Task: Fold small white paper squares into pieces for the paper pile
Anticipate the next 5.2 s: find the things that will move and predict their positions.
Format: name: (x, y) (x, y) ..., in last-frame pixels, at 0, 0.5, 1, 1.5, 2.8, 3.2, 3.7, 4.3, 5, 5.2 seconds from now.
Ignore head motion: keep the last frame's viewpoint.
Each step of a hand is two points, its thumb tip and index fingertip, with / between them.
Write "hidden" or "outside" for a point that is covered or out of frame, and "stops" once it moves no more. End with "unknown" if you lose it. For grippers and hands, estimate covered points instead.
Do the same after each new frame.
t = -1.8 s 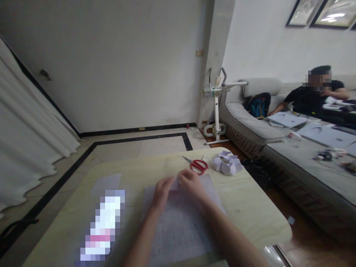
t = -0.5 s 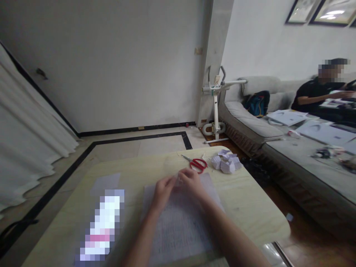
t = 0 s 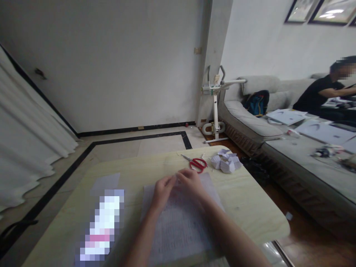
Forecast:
left hand: (177, 177)/(179, 179) (175, 177)/(176, 179) (175, 177)/(177, 178) (177, 178)/(179, 180) (173, 177)/(175, 185) (172, 176)/(173, 176) (170, 175)/(169, 175) (174, 176)/(176, 173) (176, 178)/(175, 178) (177, 178)/(176, 179)

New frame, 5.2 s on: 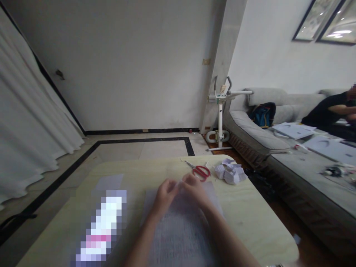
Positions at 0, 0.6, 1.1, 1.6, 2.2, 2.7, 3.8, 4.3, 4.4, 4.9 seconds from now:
small folded white paper: (180, 185) (177, 184) (175, 187) (175, 188) (173, 183) (172, 183) (174, 186) (176, 186) (177, 186) (177, 184)
left hand: (181, 185)/(179, 186) (182, 185)/(180, 190) (181, 187)/(181, 191) (182, 188)/(181, 191) (177, 184)/(177, 186) (176, 182)/(177, 184) (173, 180)/(174, 184) stops
right hand: (181, 182)/(183, 183) (182, 181)/(182, 184) (181, 183)/(182, 187) (183, 181)/(183, 185) (179, 181)/(183, 188) (180, 181)/(180, 187) (177, 185)/(181, 192) (175, 189)/(176, 193) (176, 188)/(176, 192) (176, 186)/(177, 190)

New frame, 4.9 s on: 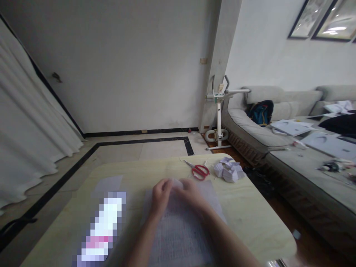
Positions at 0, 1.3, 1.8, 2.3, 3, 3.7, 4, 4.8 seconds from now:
left hand: (172, 180)/(173, 183) (173, 181)/(174, 183) (172, 181)/(174, 183) (175, 182)/(175, 175) (173, 180)/(173, 180) (172, 180)/(170, 176) (173, 180)/(173, 178) (174, 180)/(175, 184)
right hand: (175, 186)/(176, 189) (176, 185)/(176, 181) (175, 187)/(176, 176) (179, 182)/(178, 176) (178, 183)/(177, 179) (178, 181)/(179, 178) (179, 182)/(178, 176) (178, 182)/(177, 187)

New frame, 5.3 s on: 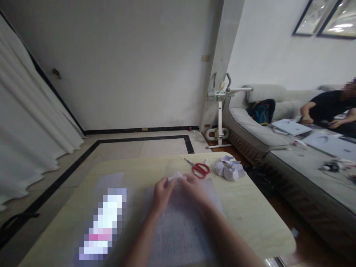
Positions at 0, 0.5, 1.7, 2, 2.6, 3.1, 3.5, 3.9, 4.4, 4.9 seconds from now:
left hand: (176, 180)/(175, 185) (177, 179)/(177, 184) (176, 179)/(176, 186) (174, 178)/(176, 184) (173, 178)/(174, 184) (172, 177)/(173, 186) (176, 179)/(175, 186) (176, 179)/(175, 185) (173, 178)/(175, 185) (176, 180)/(174, 171)

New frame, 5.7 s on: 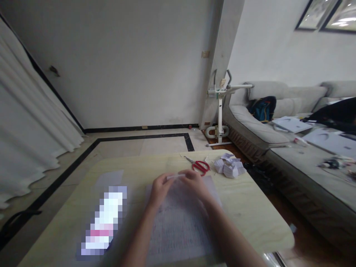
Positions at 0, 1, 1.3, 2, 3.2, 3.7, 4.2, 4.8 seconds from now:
left hand: (175, 178)/(175, 175) (175, 176)/(174, 182) (176, 177)/(176, 177) (174, 176)/(175, 181) (171, 175)/(175, 182) (175, 178)/(177, 173) (176, 178)/(177, 174) (178, 180)/(180, 179)
right hand: (180, 177)/(179, 175) (181, 176)/(178, 178) (179, 177)/(178, 179) (180, 177)/(179, 178) (181, 175)/(180, 182) (180, 175)/(179, 181) (184, 171)/(179, 180) (180, 179)/(179, 178)

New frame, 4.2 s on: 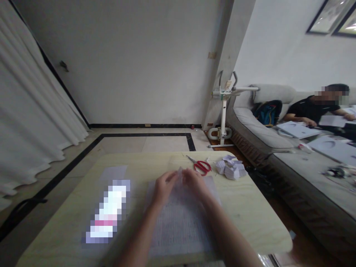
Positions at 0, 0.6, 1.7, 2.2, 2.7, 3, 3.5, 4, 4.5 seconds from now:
small folded white paper: (180, 176) (181, 177) (180, 184) (181, 184) (180, 183) (180, 179) (178, 175) stops
left hand: (178, 176)/(179, 173) (180, 178)/(182, 177) (180, 179)/(177, 187) (180, 183)/(177, 189) (177, 181)/(173, 188) (176, 179)/(171, 184) (176, 174)/(172, 181) (178, 175)/(176, 181) (179, 176)/(175, 171)
right hand: (186, 170)/(181, 179) (182, 177)/(181, 176) unknown

